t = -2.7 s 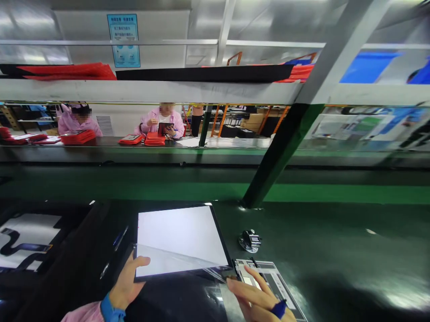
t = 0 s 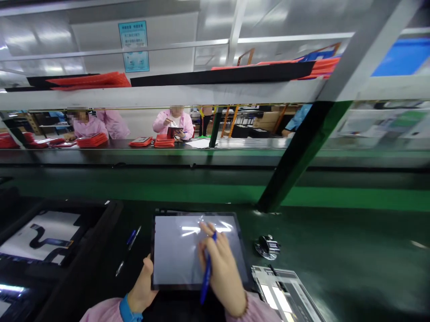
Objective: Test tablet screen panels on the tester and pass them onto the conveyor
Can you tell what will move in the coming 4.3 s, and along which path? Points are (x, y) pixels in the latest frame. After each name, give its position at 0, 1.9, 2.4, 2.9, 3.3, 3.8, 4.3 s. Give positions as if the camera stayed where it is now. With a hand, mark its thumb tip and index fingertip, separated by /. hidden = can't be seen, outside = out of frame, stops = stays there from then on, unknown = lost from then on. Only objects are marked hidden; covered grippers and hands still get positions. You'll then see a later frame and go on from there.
tablet screen panel: (195, 250) (189, 251) (193, 267) (199, 287) (204, 305) (199, 303) (201, 310)
blue pen: (208, 270) (299, 300) (286, 291) (310, 318) (292, 315) (236, 293) (240, 301)
tester board: (286, 295) (299, 298) (298, 293) (348, 311) stops
left hand: (145, 255)/(167, 239) (145, 235)/(160, 237) unknown
right hand: (206, 250)/(200, 259) (280, 273)/(287, 282) (277, 271)/(277, 279) (275, 274)/(270, 269) (257, 275)/(253, 271) (215, 284)/(222, 281) (228, 296)/(227, 290)

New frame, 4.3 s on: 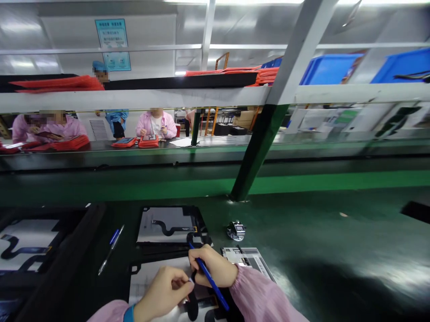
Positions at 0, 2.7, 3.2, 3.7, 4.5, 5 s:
tablet screen panel: (171, 288) hidden (126, 184) stops
tablet screen panel: hidden hidden hidden (168, 291) (177, 288) (176, 286)
blue pen: (210, 278) hidden (229, 260) (246, 260) (226, 267) (224, 271)
orange flex cable: hidden hidden (206, 257) (211, 242) (197, 256) (198, 259)

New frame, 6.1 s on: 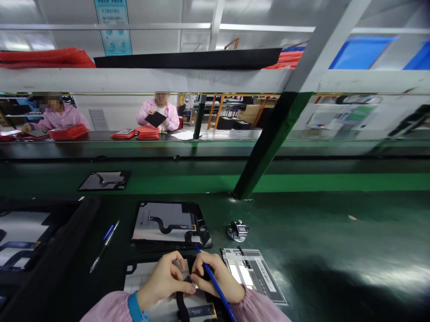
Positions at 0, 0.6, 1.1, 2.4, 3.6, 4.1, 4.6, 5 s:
tablet screen panel: (171, 290) (171, 288) (171, 289) (171, 288) hidden hidden (162, 246) (162, 246)
blue pen: (217, 286) (216, 283) (214, 288) (217, 285) (259, 278) (256, 270) (235, 267) (208, 264)
left hand: (200, 294)/(182, 270) (197, 288)/(182, 282) (196, 294)/(180, 285) (194, 283)/(187, 269) unknown
right hand: (193, 275)/(205, 278) (193, 275)/(208, 278) (193, 280)/(207, 285) (192, 276)/(208, 279) (246, 259)/(245, 261) (244, 252)/(248, 260) (218, 245)/(227, 250) (196, 251)/(205, 259)

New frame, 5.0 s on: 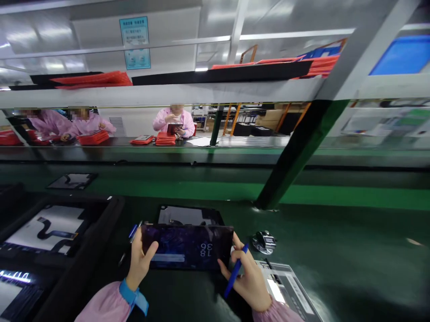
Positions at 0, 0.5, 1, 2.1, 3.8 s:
tablet screen panel: (187, 247) (187, 246) (188, 248) (196, 264) (190, 247)
blue pen: (236, 271) (233, 272) (233, 270) (251, 275) (231, 233)
left hand: (155, 238)/(150, 225) (165, 244)/(150, 217) (163, 243)/(149, 217) (152, 229)/(156, 224) (160, 247)/(160, 241)
right hand: (221, 256)/(232, 265) (218, 263)/(231, 267) (220, 266)/(233, 270) (234, 252)/(249, 264) (210, 219)/(223, 222)

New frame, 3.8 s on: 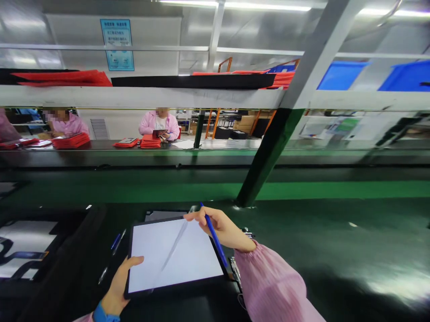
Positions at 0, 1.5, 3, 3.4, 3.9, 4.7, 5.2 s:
tablet screen panel: (176, 254) (183, 261) (176, 254) (177, 254) (177, 254) (173, 262) (172, 264)
blue pen: (214, 236) (256, 257) (239, 271) (240, 276) (241, 274) (261, 284) (260, 280)
tester board: (238, 273) (238, 273) (238, 273) (238, 273) (238, 273) (260, 281) (265, 282)
left hand: (145, 258)/(145, 251) (135, 245)/(153, 244) (136, 245)/(147, 239) (134, 243)/(147, 240) (134, 242)/(146, 242) (127, 247)/(143, 249) (129, 248)/(139, 247)
right hand: (195, 224)/(207, 225) (236, 233)/(239, 236) (221, 252)/(229, 257) (219, 258)/(230, 260) (219, 265)/(229, 260) (257, 273)/(252, 273) (258, 271)/(249, 261)

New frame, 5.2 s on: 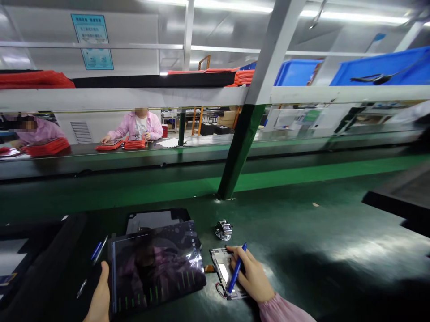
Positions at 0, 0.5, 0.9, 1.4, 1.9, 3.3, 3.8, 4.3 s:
tablet screen panel: (156, 267) (167, 306) (165, 306) (168, 308) (164, 307) (161, 302) (152, 288) (143, 272)
blue pen: (237, 268) (275, 288) (234, 301) (229, 299) (197, 305) (196, 304) (239, 254) (249, 251)
tester board: (234, 272) (237, 277) (234, 283) stops
orange flex cable: (209, 268) (209, 268) (209, 268) (209, 268) hidden hidden (204, 244) (209, 234)
left hand: (109, 257)/(122, 254) outside/(136, 320) (117, 314)/(143, 290) (177, 286)/(177, 296) (183, 314)/(182, 319) (182, 311)/(183, 311) unknown
right hand: (235, 260)/(227, 252) (257, 271)/(239, 267) (204, 280)/(209, 302) (199, 285)/(211, 308) (190, 304)/(185, 306) (193, 308)/(184, 304) (207, 244)/(206, 243) (218, 233)/(217, 226)

